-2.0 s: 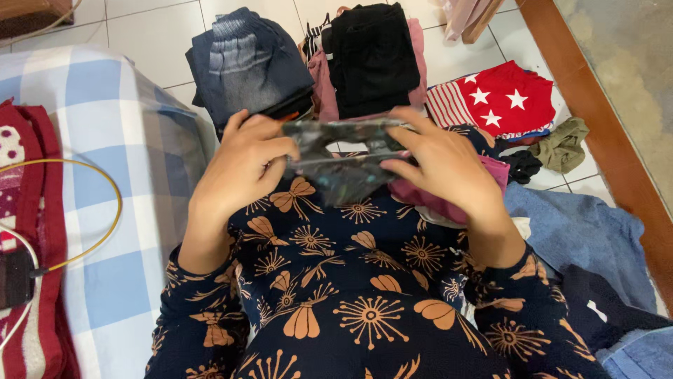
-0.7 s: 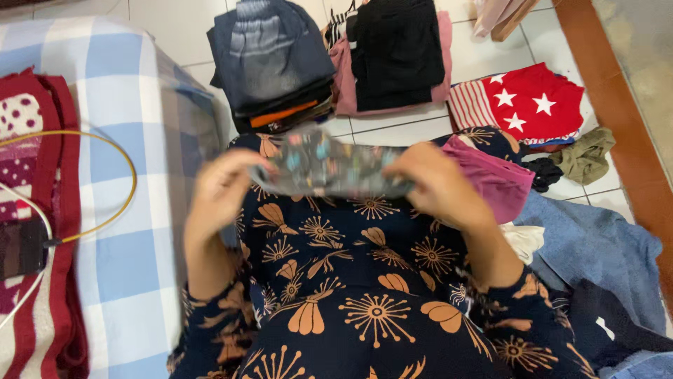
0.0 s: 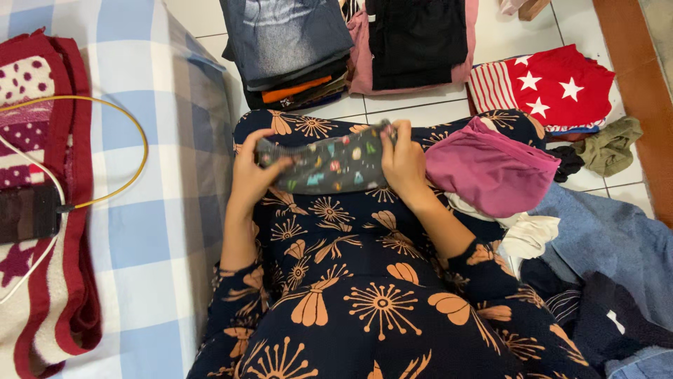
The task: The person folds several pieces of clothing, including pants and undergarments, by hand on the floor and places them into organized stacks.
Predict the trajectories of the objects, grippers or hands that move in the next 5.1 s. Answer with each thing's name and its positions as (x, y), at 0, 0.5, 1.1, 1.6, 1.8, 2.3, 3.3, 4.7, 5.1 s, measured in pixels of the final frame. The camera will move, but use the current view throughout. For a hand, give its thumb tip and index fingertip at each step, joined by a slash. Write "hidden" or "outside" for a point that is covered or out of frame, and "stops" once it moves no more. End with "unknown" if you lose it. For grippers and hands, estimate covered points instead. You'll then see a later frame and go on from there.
dark grey patterned underwear: (328, 163) (333, 167) (523, 174) (500, 161) (496, 164) (492, 179) stops
light grey underwear: hidden hidden hidden (545, 268) (545, 268) (490, 272) (504, 113) (388, 135) (408, 153)
left hand: (288, 162)/(272, 136) (301, 141)/(318, 145) (494, 154)/(492, 132) (483, 139)/(464, 132) (479, 143)/(464, 119) (499, 150)/(512, 95) (432, 73)/(416, 76) (235, 91)/(267, 105) (384, 121)/(393, 90)
right hand: (383, 134)/(391, 127) (362, 153)/(379, 118) (531, 157)/(573, 136) (468, 166)/(504, 136) (473, 177)/(501, 150) (500, 262)/(501, 260) (579, 98)/(572, 72) (537, 104)/(520, 124) (414, 129)/(404, 118)

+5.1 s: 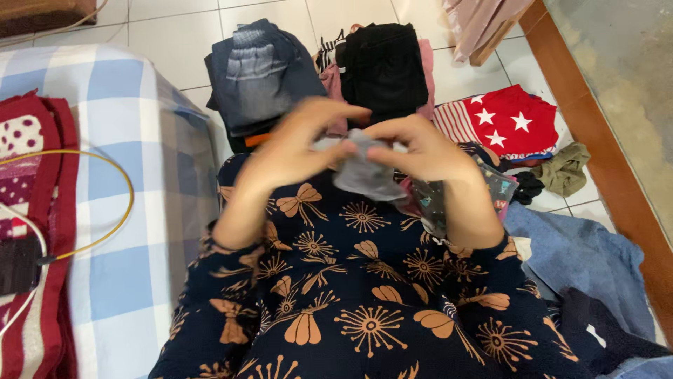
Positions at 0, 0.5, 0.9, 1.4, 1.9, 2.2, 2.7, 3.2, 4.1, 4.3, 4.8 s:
light grey underwear: (365, 168) (323, 171) (323, 149) (315, 156) (316, 193) (321, 186) (392, 182) (489, 173) (386, 135) (384, 138) (400, 127)
magenta underwear: (406, 200) (406, 200) (406, 200) (406, 200) (406, 200) (406, 200) (406, 200) (406, 200) (411, 142) (412, 135) hidden
black underwear: (527, 186) (527, 186) (527, 186) (527, 186) (527, 186) (527, 186) (527, 186) (527, 186) (527, 186) (523, 141) (544, 64)
left hand: (345, 143)/(351, 117) (216, 123)/(231, 130) (241, 141)/(220, 135) (235, 203)/(229, 204) (259, 214)/(263, 203) (302, 189)/(279, 165) (394, 178)/(399, 159) (477, 174)/(483, 138) (392, 137)/(389, 118) (378, 139)/(375, 125) (477, 79)/(483, 53)
right hand: (376, 151)/(367, 142) (406, 159)/(411, 151) (408, 140)/(415, 135) (408, 149)/(399, 141) (379, 155)/(369, 141) (330, 176)/(334, 142) (406, 181)/(426, 133) (497, 179)/(536, 157) (490, 182)/(489, 171) (515, 153)/(511, 147) (570, 73)/(587, 53)

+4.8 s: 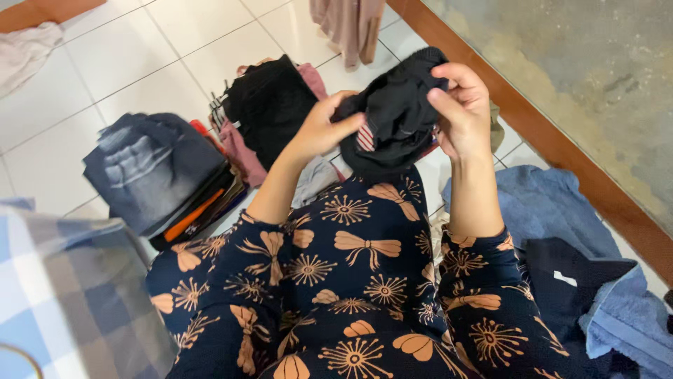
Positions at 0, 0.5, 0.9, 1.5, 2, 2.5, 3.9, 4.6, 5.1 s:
black underwear: (394, 114) (322, 161) (332, 172) (330, 164) (396, 158) (388, 222) (378, 202) (409, 181) (336, 156)
left hand: (357, 120)/(353, 91) (285, 122)/(285, 93) (236, 108)/(244, 93) (252, 107)/(252, 108) (316, 163)/(286, 155) (331, 267)/(339, 252) (354, 187)/(349, 183) (381, 168)/(388, 150) (320, 143)/(313, 140)
right hand: (430, 98)/(434, 78) (414, 148)/(384, 143) (427, 147)/(431, 159) (433, 158)/(449, 155) (492, 151)/(495, 141) (469, 244)/(454, 240) (413, 172)/(432, 141) (383, 183)/(400, 157) (473, 218)/(485, 201)

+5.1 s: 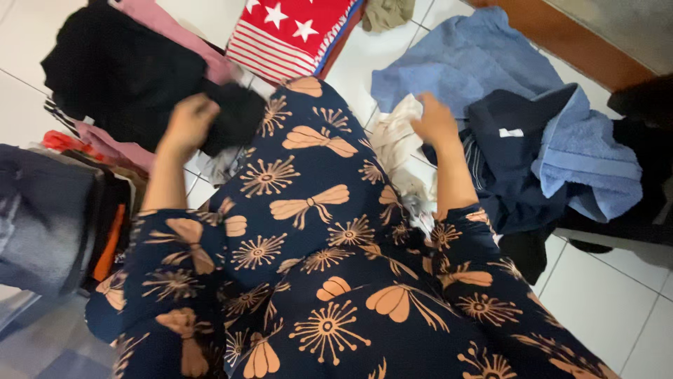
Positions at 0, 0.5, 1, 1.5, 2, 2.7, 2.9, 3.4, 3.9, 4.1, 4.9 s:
black underwear: (233, 116) (223, 118) (238, 147) (152, 247) stops
white underwear: (397, 132) (399, 127) (393, 108) (339, 93) (246, 118) (270, 164) (260, 164) (273, 157) (287, 164) (266, 205) (267, 217)
left hand: (216, 105)/(209, 104) (213, 117)/(206, 110) (231, 147)/(216, 136) (292, 134)/(282, 114) (161, 88)/(181, 77) (261, 140)/(269, 116) (246, 128)/(254, 113) (179, 179)/(195, 173) (212, 227)/(227, 205) (167, 253)/(184, 234) (126, 227)/(88, 224)
right hand: (412, 115)/(419, 91) (413, 121)/(418, 109) (419, 77)/(415, 82) (373, 13)/outside (307, 40)/(295, 39) (316, 115)/(285, 100) (307, 105)/(285, 93) (342, 61)/(345, 54) (342, 99)/(326, 89) (357, 149)/(352, 131) (389, 65)/(395, 63)

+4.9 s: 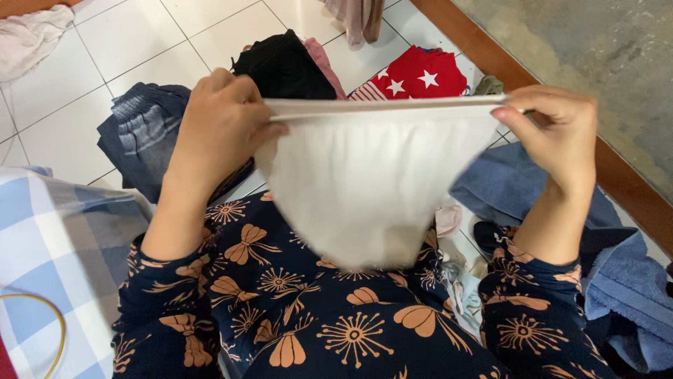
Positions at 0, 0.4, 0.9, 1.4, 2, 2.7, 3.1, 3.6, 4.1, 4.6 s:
white underwear: (373, 174) (400, 161) (393, 183) (371, 173) (323, 113) (311, 143) (325, 144) stops
pale pink underwear: (448, 218) (448, 218) (448, 218) (448, 218) (448, 218) (448, 218) (448, 218) (442, 220) (458, 184) (462, 178)
left hand: (282, 134)/(266, 119) (309, 211)/(315, 193) (310, 198)/(320, 185) (327, 178)/(309, 166) (292, 127)/(301, 102) (305, 159)/(304, 152) (296, 154)/(274, 132) (424, 207)/(444, 181) (438, 203)/(449, 173) (403, 148)/(410, 136)
right hand: (501, 111)/(505, 111) (535, 171)/(534, 166) (489, 154)/(478, 150) (362, 173)/(380, 146) (341, 105)/(333, 74) (326, 172)/(325, 156) (346, 142)/(349, 127) (440, 243)/(448, 224) (460, 186)/(466, 182) (521, 143)/(523, 126)

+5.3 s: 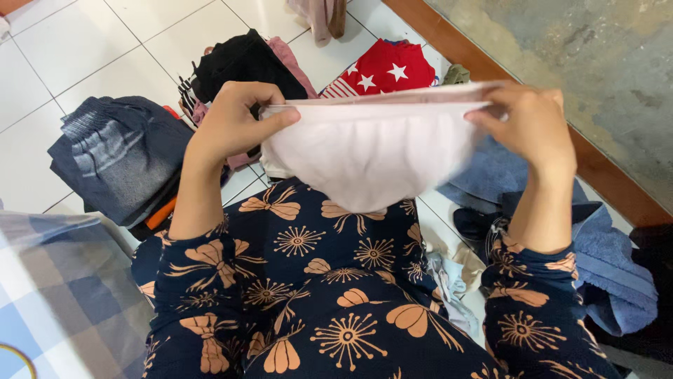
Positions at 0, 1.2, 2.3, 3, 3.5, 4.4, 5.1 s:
pale pink underwear: (373, 142) (380, 204) (325, 167) (296, 137) (296, 139) (309, 136) (309, 136)
pale blue garment bunch: (452, 282) (452, 282) hidden hidden hidden (439, 239) (449, 176)
left hand: (295, 118)/(280, 115) (302, 292)/(298, 277) (293, 159)/(299, 146) (280, 146)/(270, 124) (300, 173)/(301, 144) (390, 186)/(399, 172) (380, 189)/(388, 174)
right hand: (474, 117)/(484, 109) (509, 197)/(490, 190) (340, 153)/(333, 134) (306, 127)/(308, 120) (321, 154)/(316, 142) (424, 247)/(440, 226) (476, 152)/(492, 153)

